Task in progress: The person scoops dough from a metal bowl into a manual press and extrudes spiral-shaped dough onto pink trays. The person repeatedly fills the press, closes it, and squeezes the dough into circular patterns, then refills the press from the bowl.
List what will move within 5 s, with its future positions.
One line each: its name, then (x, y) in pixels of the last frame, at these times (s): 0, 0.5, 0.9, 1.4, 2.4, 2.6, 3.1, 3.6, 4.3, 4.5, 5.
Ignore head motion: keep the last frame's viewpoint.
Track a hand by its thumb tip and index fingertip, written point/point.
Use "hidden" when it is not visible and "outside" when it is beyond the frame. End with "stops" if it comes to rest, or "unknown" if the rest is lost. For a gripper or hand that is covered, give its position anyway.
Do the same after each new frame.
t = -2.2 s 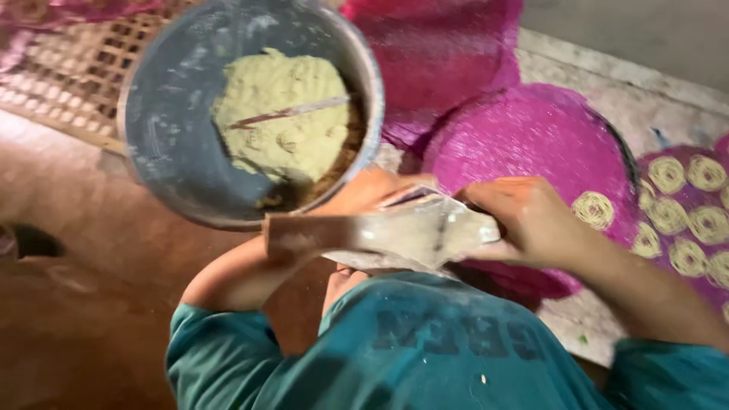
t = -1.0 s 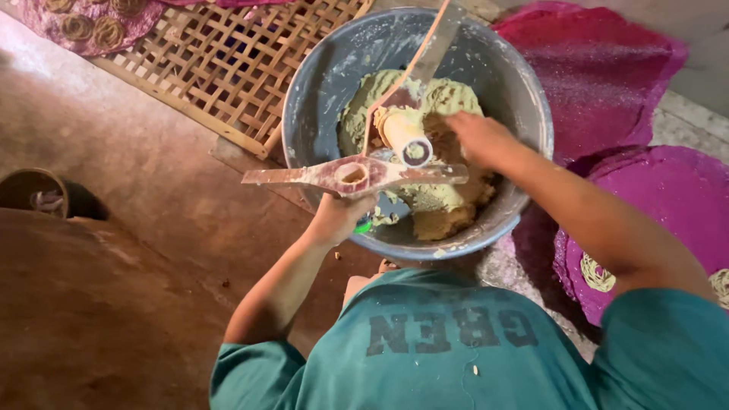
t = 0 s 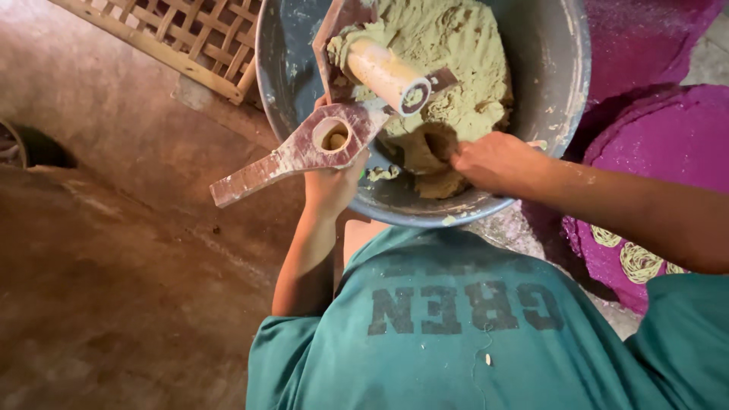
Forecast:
wooden dough press: (344, 117) (374, 131) (407, 130) (366, 56) (377, 91) (331, 48) outside outside outside outside outside
long flat spatula: (484, 153) (530, 134) (516, 123) (417, 134) (510, 112) (472, 97) (390, 64) stops
left hand: (366, 142)/(350, 107) (392, 148)/(371, 82) (404, 147)/(410, 106) (371, 81)/(362, 34) (375, 115)/(369, 74) (358, 85)/(346, 50) (622, 262)/(650, 231) outside outside outside outside
right hand: (473, 163)/(471, 158) (540, 143)/(516, 134) (468, 148)/(474, 142) (447, 154)/(433, 128) (487, 134)/(485, 125) (503, 130)/(490, 94) outside outside outside outside outside

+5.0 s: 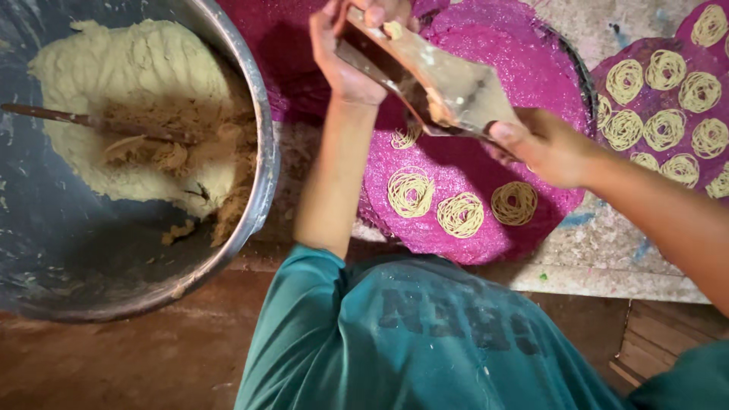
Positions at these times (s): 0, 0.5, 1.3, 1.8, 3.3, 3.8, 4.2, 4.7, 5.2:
wooden dough press: (442, 97) (440, 91) (449, 114) (569, 121) (615, 183) (582, 163) (482, 128) (476, 111) (482, 106)
left hand: (330, 7)/(365, 21) outside/(358, 9) (378, 120)/(378, 107) (394, 119)/(391, 91) (403, 126)/(401, 120) (410, 97)/(394, 70) (390, 22)/(423, 49) (389, 25)/(408, 47) (393, 14)/(416, 39)
right hand: (498, 126)/(499, 155) (494, 118)/(497, 147) (500, 155)/(481, 166) (597, 181)/(541, 167) (614, 254)/(560, 203) (595, 231)/(540, 205) (527, 152)/(520, 192) (515, 134)/(524, 167) (523, 135)/(529, 166)

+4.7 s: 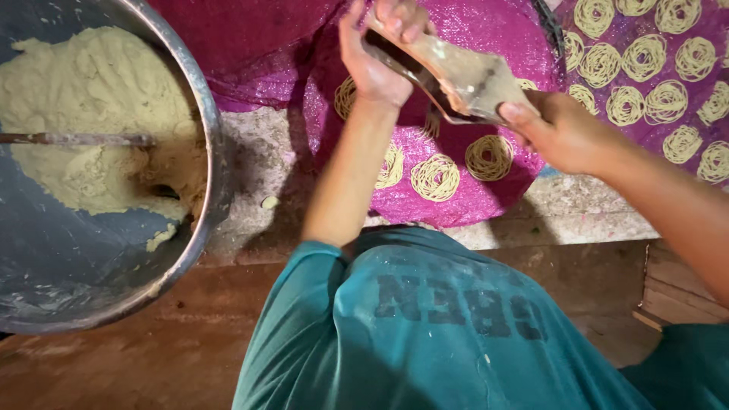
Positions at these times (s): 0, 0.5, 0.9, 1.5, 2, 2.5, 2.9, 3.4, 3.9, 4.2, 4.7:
wooden dough press: (461, 85) (467, 79) (471, 89) (473, 79) (501, 85) (508, 71) (514, 77) (520, 79) (531, 85) (587, 67) (495, 294)
left hand: (356, 4)/(380, 25) outside/(386, 15) (377, 5)/(401, 24) (406, 68)/(425, 80) outside outside/(432, 10) outside/(437, 11) outside/(449, 2) (462, 71)/(470, 81) (498, 103)/(495, 60) (493, 279)/(501, 244)
right hand: (505, 104)/(519, 138) (514, 104)/(524, 136) (518, 112)/(530, 140) (506, 111)/(518, 93) (548, 101)/(543, 143) (550, 85)/(551, 102) (567, 91)/(560, 111) (561, 96)/(557, 124) (572, 109)/(553, 124) (622, 107)/(589, 131) (618, 326)/(639, 233)

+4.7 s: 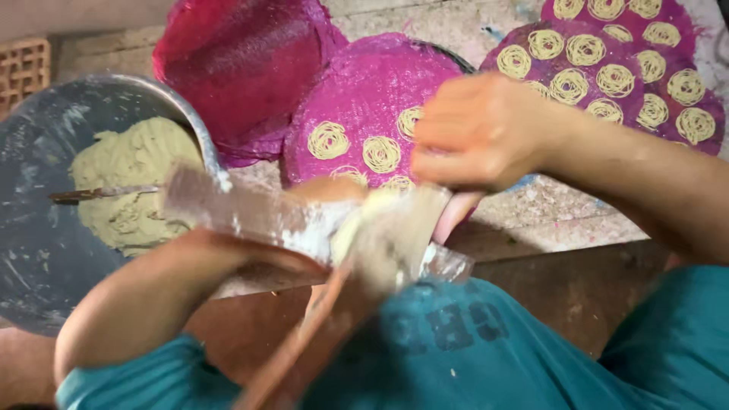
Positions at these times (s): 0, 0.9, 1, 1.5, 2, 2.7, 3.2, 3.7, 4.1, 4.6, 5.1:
wooden dough press: (359, 239) outside outside outside outside outside outside outside outside outside outside
long flat spatula: (112, 192) (112, 192) (112, 192) (112, 192) (112, 192) (112, 192) (112, 192) (112, 192) (112, 192) (112, 192) (66, 179)
large metal bowl: (97, 203) (97, 203) (97, 203) (97, 203) (97, 203) outside outside stops
pale yellow dough mass: (139, 184) (139, 184) (139, 184) (139, 184) (125, 209) (75, 209) (19, 228) (37, 237) (45, 238) outside outside
left hand: (370, 233)/(383, 209) outside/(18, 310) outside outside outside outside outside outside outside outside outside
right hand: (438, 239)/(426, 164) outside (4, 241)/outside (22, 252)/outside (102, 288)/(52, 276) (147, 316)/(154, 292) (17, 338)/outside (41, 313)/(22, 307) (97, 295)/(91, 289) (73, 320)/(63, 321) (86, 200)/(89, 182)

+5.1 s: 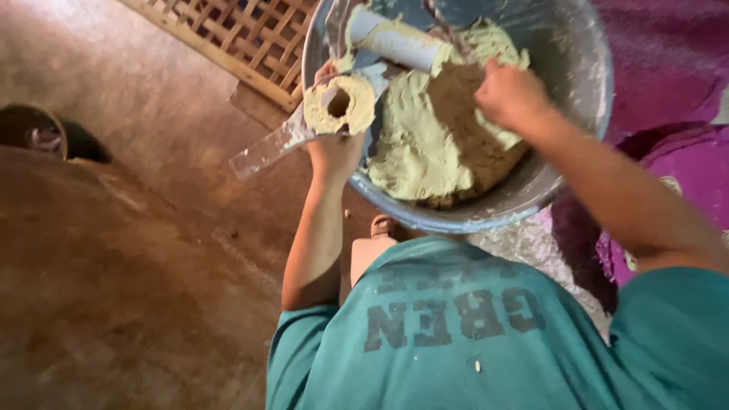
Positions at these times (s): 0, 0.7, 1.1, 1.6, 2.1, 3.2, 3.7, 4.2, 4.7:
wooden dough press: (344, 87) (340, 81) (371, 101) (419, 124) (410, 111) (388, 45) (342, 19) (406, 87) (427, 100)
long flat spatula: (458, 46) (431, 179) (516, 151) (531, 139) (446, 133) (462, 114) (472, 123) (452, 136) (452, 136)
left hand: (364, 107)/(344, 73) (365, 101)/(346, 69) (393, 114)/(367, 59) (427, 155)/(426, 105) (416, 131)/(426, 104) (383, 47)/(387, 17) (360, 68)/(355, 34) (402, 147)/(413, 116) (452, 147)/(406, 54)
right hand: (479, 86)/(491, 70) (446, 193)/(447, 188) (538, 158)/(517, 164) (499, 148)/(497, 139) (486, 141)/(488, 132) (470, 130)/(460, 104) (499, 135)/(484, 103) (490, 55)/(489, 14) (454, 81)/(452, 51)

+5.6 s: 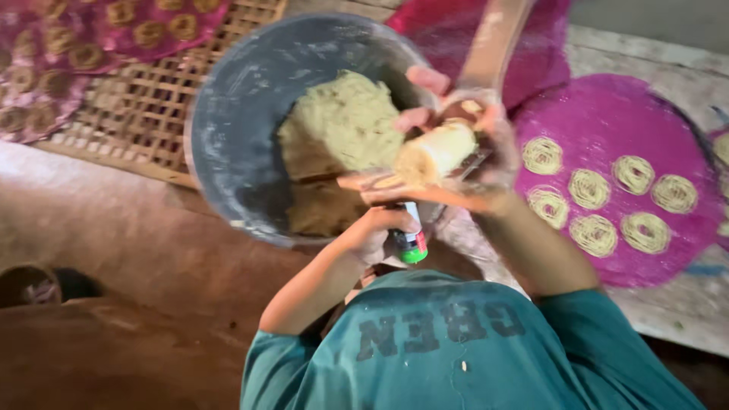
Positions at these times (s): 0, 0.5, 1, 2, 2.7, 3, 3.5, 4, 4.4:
wooden dough press: (433, 171) (665, 295) (727, 257) (702, 172) (661, 153) (671, 151) (673, 150) (674, 155) (670, 158)
round pink mesh-covered tray: (609, 180) (609, 180) (609, 180) (626, 142) (660, 127) stops
left hand: (413, 224)/(420, 213) (659, 312)/(674, 286) (694, 266)/(717, 244) (554, 159)/(513, 125) (593, 72)/(614, 77) (592, 71)/(615, 79) (591, 72)/(614, 78) (594, 77)/(618, 83) (584, 123)/(600, 147)
right hand: (430, 175)/(421, 127) (715, 335)/outside outside/(708, 274) outside/(682, 219) (722, 189)/(679, 228) (720, 179)/(697, 220) (723, 176)/(713, 221) (728, 182)/(716, 225) outside/(717, 223)

